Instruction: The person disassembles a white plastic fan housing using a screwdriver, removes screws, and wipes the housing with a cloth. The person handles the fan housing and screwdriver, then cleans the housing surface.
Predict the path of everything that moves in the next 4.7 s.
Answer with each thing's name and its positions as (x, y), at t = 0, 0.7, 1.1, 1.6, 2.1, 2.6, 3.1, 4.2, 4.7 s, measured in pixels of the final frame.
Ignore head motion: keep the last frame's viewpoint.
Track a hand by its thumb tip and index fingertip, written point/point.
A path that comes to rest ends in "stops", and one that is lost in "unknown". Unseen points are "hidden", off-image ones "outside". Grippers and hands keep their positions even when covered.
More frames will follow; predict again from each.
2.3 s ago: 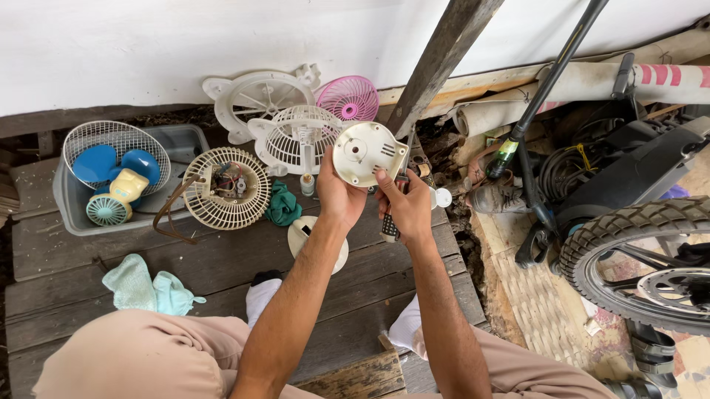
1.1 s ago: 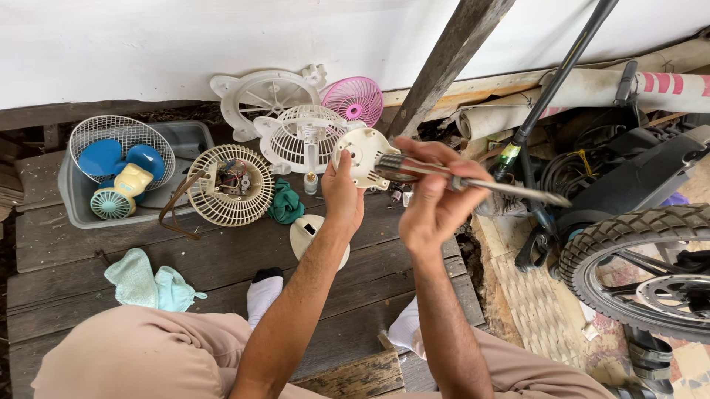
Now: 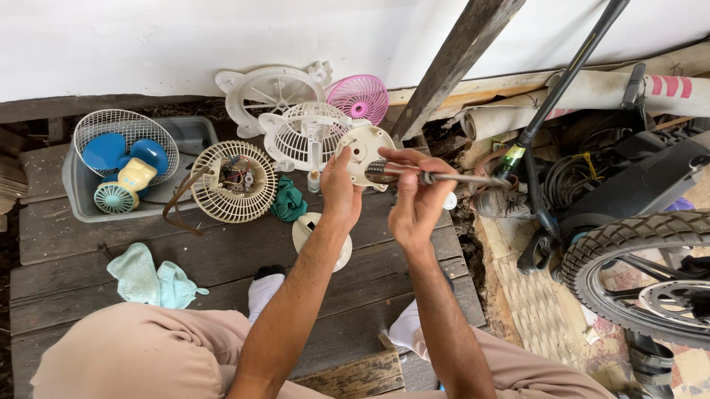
white plastic fan housing: (365, 155) (366, 163) (378, 167) (430, 147) (385, 60) (385, 44) (364, 51) (355, 54) (361, 65)
screwdriver with flag-patterned handle: (430, 177) (436, 169) (417, 185) (478, 172) (462, 146) (421, 169) (396, 164) (381, 142) (379, 157)
left hand: (345, 150)/(354, 143) (345, 146)/(349, 138) (354, 143)/(357, 132) (404, 179)/(408, 148) (366, 79)/(363, 55) (363, 80)/(361, 53) (347, 89)/(338, 54) (342, 91)/(319, 61) (348, 100)/(333, 72)
right hand: (410, 177)/(422, 164) (412, 166)/(421, 157) (399, 174)/(400, 167) (479, 142)/(460, 152) (458, 134)/(449, 97) (414, 163)/(400, 124) (387, 149)/(373, 116) (379, 152)/(376, 143) (362, 171)/(382, 155)

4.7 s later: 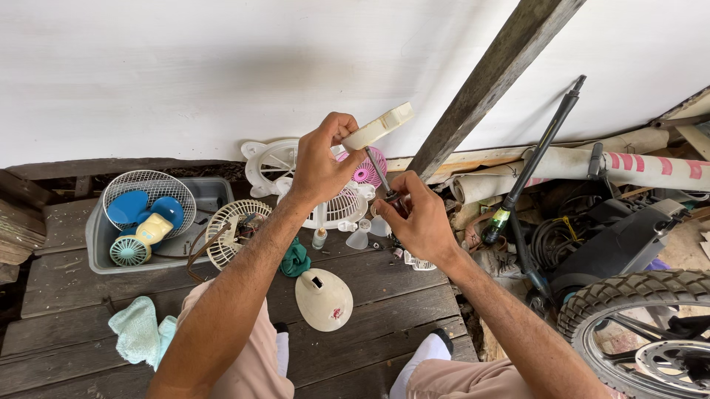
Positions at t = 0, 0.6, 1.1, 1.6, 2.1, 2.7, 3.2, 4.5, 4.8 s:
white plastic fan housing: (377, 126) (375, 128) (377, 130) (380, 131) (382, 131) (384, 134) (397, 142) (383, 194) (385, 198)
screwdriver with flag-patterned handle: (390, 194) (387, 190) (395, 193) (398, 196) (399, 195) (399, 195) (417, 198) (372, 279) (372, 279)
left hand: (366, 152)/(357, 131) (366, 151)/(359, 129) (371, 152)/(365, 131) (373, 153)/(367, 131) (374, 154)/(369, 132) (377, 157)/(372, 134) (390, 168)/(384, 146) (382, 203)/(378, 188) (380, 204)/(379, 191)
right hand: (378, 205)/(393, 193) (390, 194)/(382, 199) (385, 199)/(395, 193) (382, 202)/(394, 196) (384, 205)/(402, 198) (390, 205)/(399, 192) (400, 196)/(422, 191) (371, 280)/(370, 269) (369, 274)/(368, 268)

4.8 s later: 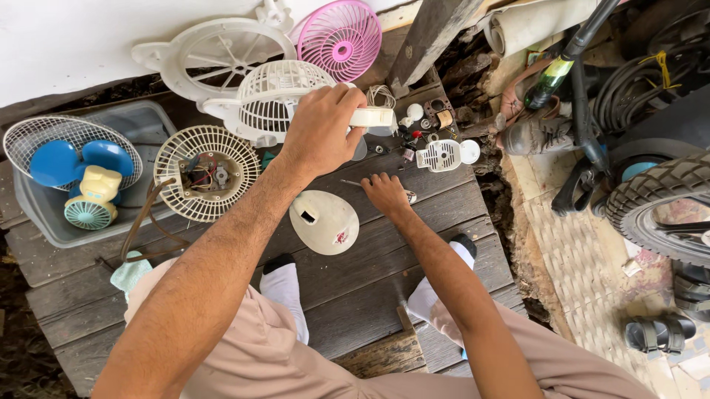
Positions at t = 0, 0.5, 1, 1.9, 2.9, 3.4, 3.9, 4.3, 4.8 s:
white plastic fan housing: (369, 117) (374, 115) (393, 119) (415, 106) (443, 74) (351, 14) outside outside outside
thin metal screw: hidden hidden hidden hidden (504, 93) (344, 82) (244, 98) (260, 79) (259, 86)
left hand: (362, 127)/(359, 108) (367, 125)/(365, 107) (384, 135)/(388, 108) (397, 136)/(412, 117) (396, 131)/(423, 94) (313, 105)/(306, 33) (266, 98)/(260, 3) (276, 95)/(260, 8) (290, 101)/(270, 21)
right hand: (371, 190)/(370, 184) (405, 147)/(407, 145) (422, 136)/(416, 135) (447, 89)/(442, 90) (505, 99)/(513, 83) (367, 91)/(363, 12) (268, 113)/(283, 98) (286, 93)/(298, 87) (300, 97)/(280, 98)

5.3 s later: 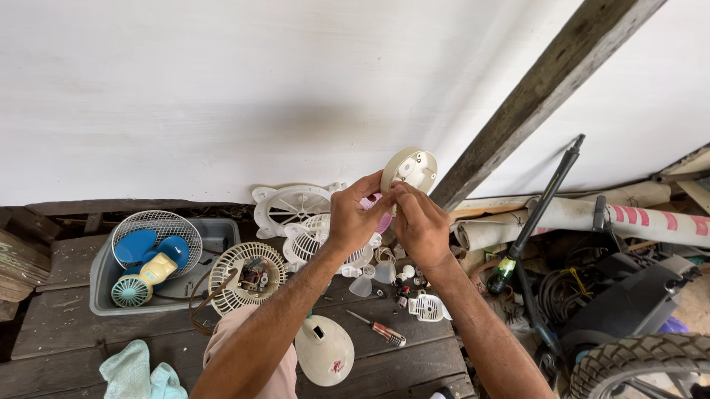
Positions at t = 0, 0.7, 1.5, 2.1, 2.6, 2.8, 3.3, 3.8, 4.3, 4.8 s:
white plastic fan housing: (409, 174) (408, 154) (411, 160) (411, 183) (398, 170) (394, 169) (391, 171) (378, 166) (396, 182) (374, 162)
left hand: (396, 197)/(388, 173) (391, 190)/(383, 165) (389, 193)/(382, 172) (384, 181)/(392, 166) (381, 185)/(387, 176) (381, 184)/(389, 181) (387, 185)/(392, 184) (379, 181)/(383, 179) (389, 190)/(387, 171) (381, 182)/(385, 177)

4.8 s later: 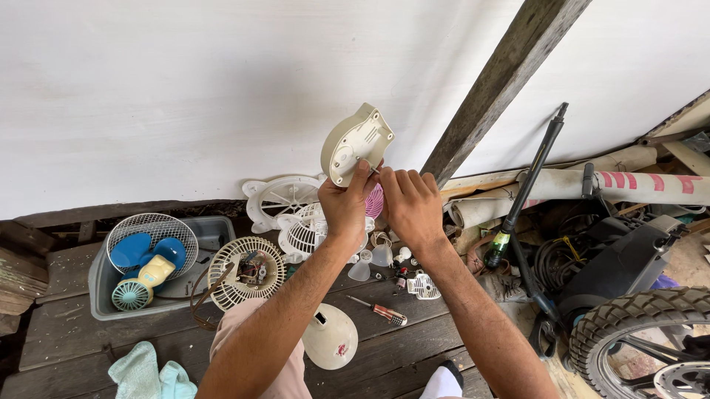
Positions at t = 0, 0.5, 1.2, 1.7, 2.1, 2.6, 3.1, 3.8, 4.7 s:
white plastic fan housing: (356, 145) (363, 151) (370, 151) (374, 156) (386, 165) (372, 160) (373, 157) (366, 156) (365, 170)
thin metal screw: (374, 171) (376, 175) (379, 175) hidden hidden hidden (382, 184) hidden (375, 201)
left hand: (364, 165)/(368, 160) (361, 166)/(365, 161) (375, 174)/(376, 174) (373, 177)/(372, 176) (381, 180)/(380, 179) (368, 174)/(366, 167) (371, 173)/(370, 170) (368, 173)/(365, 167) (362, 184)/(355, 173)
right hand: (386, 182)/(388, 177) (383, 172)/(385, 178) (393, 174)/(389, 200) (390, 207)/(393, 193) (394, 190)/(396, 196) (388, 196)/(396, 196) (388, 180)/(383, 196) (386, 179)/(383, 195) (373, 209)/(377, 217)

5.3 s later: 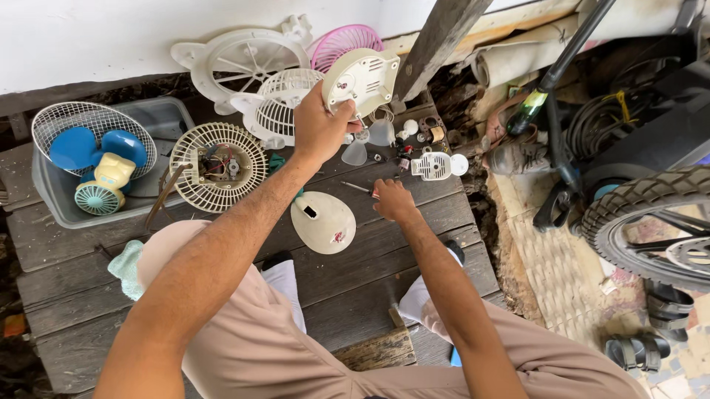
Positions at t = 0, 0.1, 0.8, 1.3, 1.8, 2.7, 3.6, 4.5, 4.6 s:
white plastic fan housing: (361, 82) (359, 85) (371, 90) (344, 33) (341, 23) (345, 26) (333, 24) (326, 16) (331, 20)
screwdriver with flag-patterned handle: (375, 194) (375, 193) (377, 188) (435, 138) (421, 157) (424, 155) (415, 152) (418, 144) (419, 145)
left hand: (350, 101)/(348, 86) (349, 103)/(347, 89) (361, 106)/(359, 94) (353, 61)/(351, 52) (350, 58)/(346, 46) (347, 58)/(339, 38) (338, 51)/(330, 31) stops
right hand: (375, 207)/(377, 189) (379, 206)/(379, 190) (385, 198)/(380, 186) (460, 162)/(453, 127) (455, 180)/(451, 140) (445, 177)/(443, 158) (441, 189)/(455, 168) (442, 169)/(469, 152) (471, 157)/(467, 154)

